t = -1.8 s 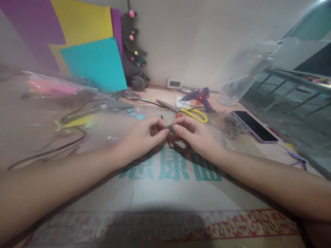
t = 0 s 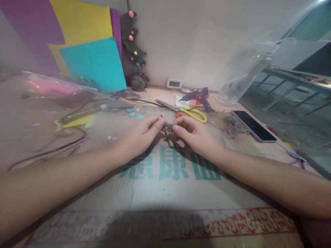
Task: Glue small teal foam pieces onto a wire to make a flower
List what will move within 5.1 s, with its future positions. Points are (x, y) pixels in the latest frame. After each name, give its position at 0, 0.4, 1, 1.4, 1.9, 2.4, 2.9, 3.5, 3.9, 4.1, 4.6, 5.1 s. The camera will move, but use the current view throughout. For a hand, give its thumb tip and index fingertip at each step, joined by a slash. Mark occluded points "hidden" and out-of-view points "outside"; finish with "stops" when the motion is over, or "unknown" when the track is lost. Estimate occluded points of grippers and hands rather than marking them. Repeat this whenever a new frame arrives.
left hand: (165, 120)/(166, 130) (169, 129)/(168, 132) (168, 125)/(170, 130) (168, 129)/(167, 134) (170, 131)/(169, 136) (169, 125)/(168, 136) (168, 126)/(168, 131) (165, 126)/(164, 132) stops
right hand: (171, 126)/(175, 129) (170, 127)/(174, 130) (172, 125)/(175, 127) (173, 122)/(175, 128) (172, 124)/(175, 127) (173, 122)/(176, 126) (175, 118)/(178, 130) (176, 120)/(177, 127) (171, 127)/(174, 137) (174, 126)/(179, 132) (204, 105)/(212, 103) (199, 106)/(200, 102)

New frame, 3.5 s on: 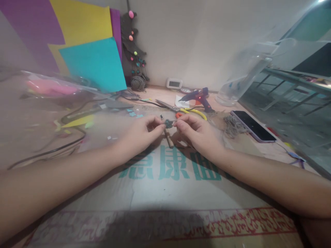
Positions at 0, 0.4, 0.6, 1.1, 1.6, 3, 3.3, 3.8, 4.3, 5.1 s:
small teal flower with twine: (169, 123) (168, 123) (168, 123) (169, 123) (168, 124) (163, 117) (165, 120) stops
blue hot glue gun: (199, 95) (199, 95) (199, 95) (199, 95) (199, 95) (197, 130) (197, 129) (198, 127) (200, 125) (200, 125)
left hand: (165, 126)/(164, 132) (166, 125)/(164, 131) (166, 125)/(164, 131) (166, 126)/(163, 131) (166, 126)/(163, 131) (161, 120)/(158, 126) (162, 123)/(159, 129) (163, 124)/(161, 130) stops
right hand: (176, 120)/(177, 127) (170, 127)/(174, 137) (174, 126)/(179, 132) (204, 105)/(211, 103) (198, 106)/(199, 102) (187, 138)/(192, 136) (187, 137)/(192, 135) (188, 135)/(194, 136) (190, 131)/(190, 129) (189, 131)/(192, 132)

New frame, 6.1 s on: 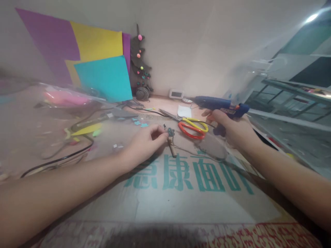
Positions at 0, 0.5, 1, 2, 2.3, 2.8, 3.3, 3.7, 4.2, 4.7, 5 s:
small teal flower with twine: (171, 132) (171, 133) (171, 133) (171, 129) (174, 133) (176, 136) (172, 134) stops
blue hot glue gun: (220, 105) (202, 104) (201, 105) stops
wooden-handled awl: (171, 147) (171, 147) (171, 147) (171, 147) (173, 148) (178, 129) (195, 135) stops
right hand: (212, 111)/(206, 115) (197, 109)/(199, 110) unknown

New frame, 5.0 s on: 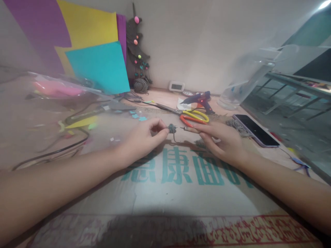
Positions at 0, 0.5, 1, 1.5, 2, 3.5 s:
wooden-handled awl: (194, 130) (193, 131) (194, 130) (192, 131) (192, 131) (189, 136)
right hand: (202, 135)/(191, 128) (200, 135)/(191, 129) (202, 134)/(192, 128) (200, 135)/(190, 129) (198, 135)/(189, 129) (192, 122)/(187, 113)

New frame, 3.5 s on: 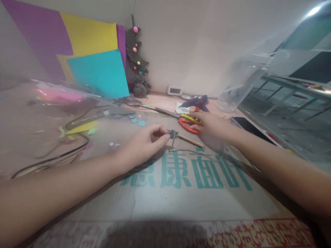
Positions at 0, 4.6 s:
small teal flower with twine: (173, 134) (166, 150)
scissors with yellow and orange handles: (178, 116) (215, 97)
right hand: (191, 125)/(185, 116) (212, 111)/(210, 98)

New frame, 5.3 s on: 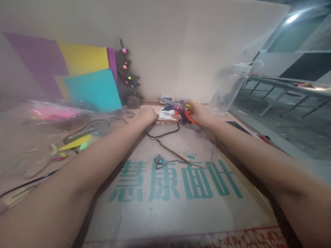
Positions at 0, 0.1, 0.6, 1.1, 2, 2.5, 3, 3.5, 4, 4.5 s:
small teal flower with twine: (158, 161) (158, 161) (158, 161) (161, 161) (159, 158) (156, 142) (152, 134) stops
scissors with yellow and orange handles: (182, 106) (182, 106) (189, 121) (189, 130) (186, 135) (188, 134) stops
left hand: (160, 117)/(156, 121) (157, 116)/(152, 120) (152, 146)/(154, 147) (157, 160)/(160, 159) (156, 157)/(157, 158) (152, 143)/(149, 150) (148, 137)/(147, 141) (147, 137)/(146, 142) (149, 139)/(148, 144) (147, 138)/(145, 143)
right hand: (183, 115)/(182, 105) (183, 115)/(182, 105) (186, 131)/(184, 118) (182, 140)/(184, 126) (180, 145)/(179, 131) (183, 142)/(182, 130) (193, 134)/(189, 126) (192, 134)/(190, 126) (193, 134)/(188, 128) (192, 135)/(188, 128)

